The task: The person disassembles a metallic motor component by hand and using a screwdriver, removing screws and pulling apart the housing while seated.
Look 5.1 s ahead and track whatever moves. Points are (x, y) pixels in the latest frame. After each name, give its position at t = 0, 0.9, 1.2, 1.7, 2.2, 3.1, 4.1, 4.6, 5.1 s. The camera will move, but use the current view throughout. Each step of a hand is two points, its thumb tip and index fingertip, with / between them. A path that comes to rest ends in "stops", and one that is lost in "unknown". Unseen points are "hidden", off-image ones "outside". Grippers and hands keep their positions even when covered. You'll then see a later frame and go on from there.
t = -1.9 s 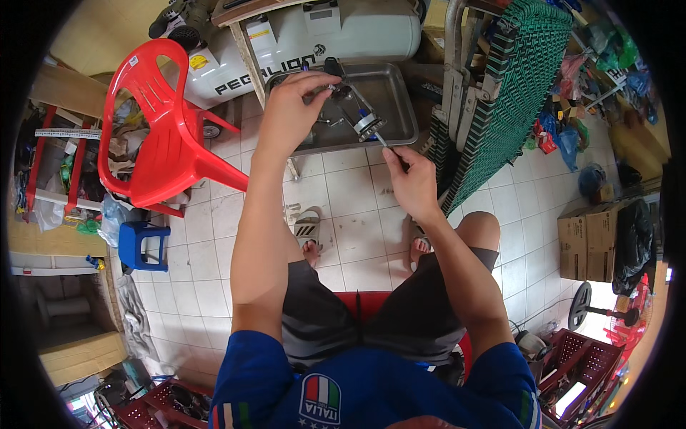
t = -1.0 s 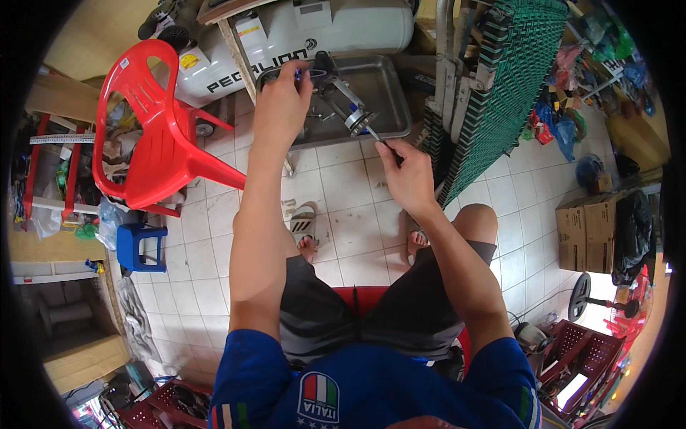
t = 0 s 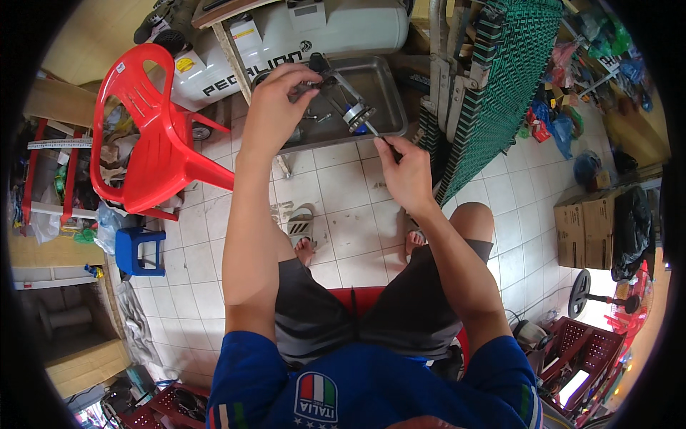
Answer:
left hand: (320, 86)/(316, 70) (315, 83)/(312, 65) (301, 85)/(289, 74) (313, 83)/(309, 67) (318, 86)/(313, 61) (319, 89)/(316, 67) (311, 78)/(305, 71) (321, 85)/(317, 67) (316, 75)/(305, 62)

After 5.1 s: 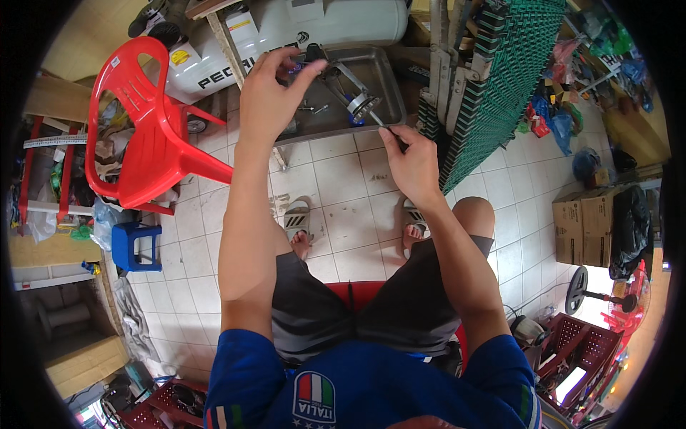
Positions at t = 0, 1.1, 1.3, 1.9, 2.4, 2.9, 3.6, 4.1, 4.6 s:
metal motor housing with shaft: (352, 92) (351, 92) (348, 94) (353, 92) (356, 88) (363, 77) stops
left hand: (311, 64)/(299, 52) (313, 69)/(310, 58) (305, 63)/(299, 57) (313, 69)/(307, 50) (316, 63)/(306, 43) (302, 53)/(307, 68) (294, 49)/(305, 77) (292, 46)/(301, 73) (294, 47)/(307, 68)
right hand: (384, 132)/(390, 130) (384, 132)/(389, 129) (381, 133)/(386, 130) (385, 131)/(390, 130) (386, 130)/(389, 132) (395, 121)/(384, 139) stops

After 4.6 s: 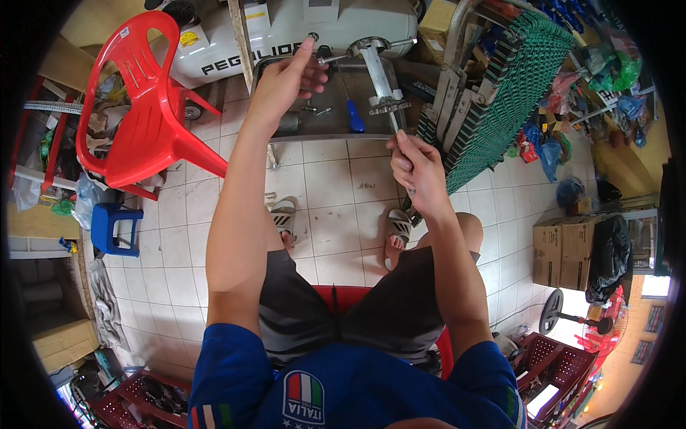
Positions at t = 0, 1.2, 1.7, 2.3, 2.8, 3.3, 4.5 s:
left hand: (317, 45)/(323, 68) (325, 51)/(325, 69) (326, 50)/(326, 63) (323, 59)/(320, 64) (322, 51)/(325, 66) (319, 46)/(324, 55) (325, 53)/(327, 68)

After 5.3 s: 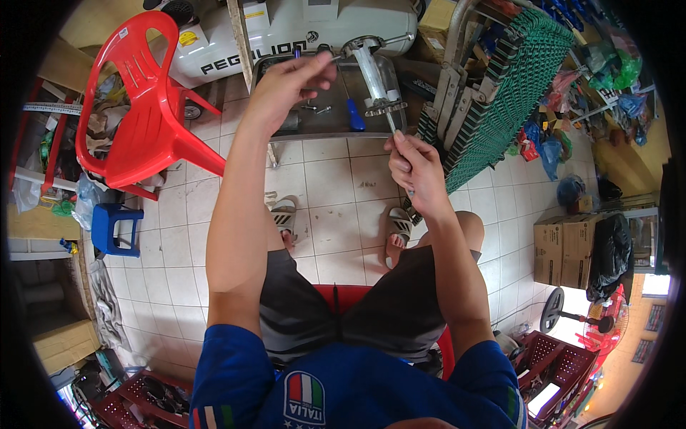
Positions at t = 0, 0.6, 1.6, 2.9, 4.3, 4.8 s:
metal motor housing with shaft: (376, 86) (373, 85) (371, 71) (373, 91) (362, 97) (362, 97)
left hand: (326, 54)/(326, 64) (307, 39)/(317, 56) (337, 56)/(328, 76) (301, 95)/(286, 95) (289, 242)/(269, 212) (282, 243)/(262, 218)
right hand: (401, 134)/(387, 150) (396, 133)/(384, 149) (390, 114)/(379, 130) (384, 108)/(392, 108) (446, 72)/(399, 74) (449, 77)/(390, 80)

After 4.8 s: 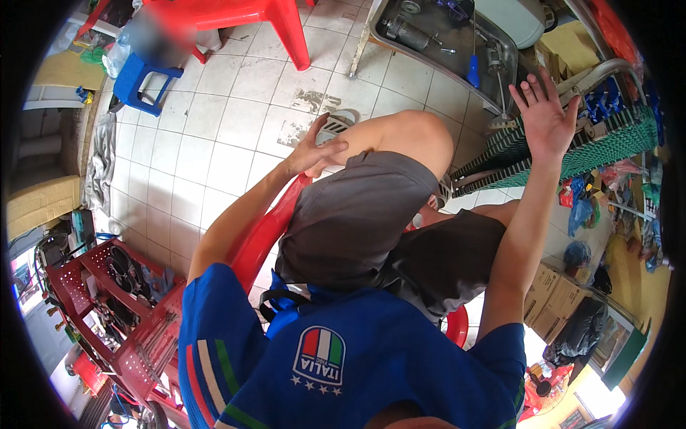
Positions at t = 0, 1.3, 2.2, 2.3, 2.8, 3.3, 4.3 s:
left hand: (341, 149)/(324, 116) (329, 155)/(310, 122) (335, 157)/(314, 121) stops

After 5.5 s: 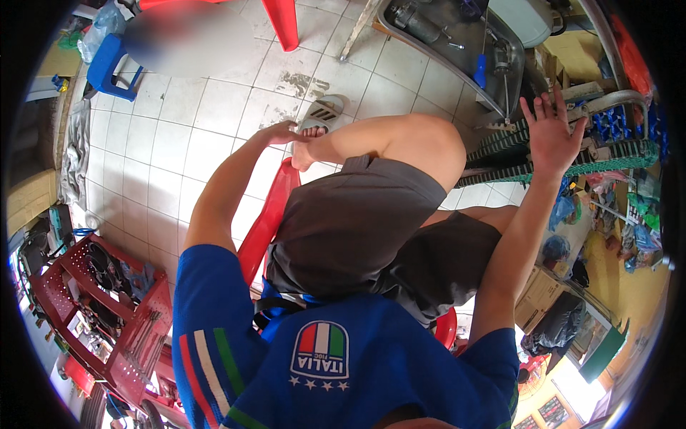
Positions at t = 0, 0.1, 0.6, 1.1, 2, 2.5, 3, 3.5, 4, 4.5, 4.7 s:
left hand: (315, 136)/(299, 125) (324, 129)/(310, 121) (305, 143)/(280, 138) (301, 148)/(294, 155) (297, 149)/(296, 157) (293, 148)/(297, 162) (294, 148)/(295, 158) (296, 144)/(300, 155) (294, 149)/(292, 157) (305, 132)/(288, 125) (341, 141)/(323, 109)

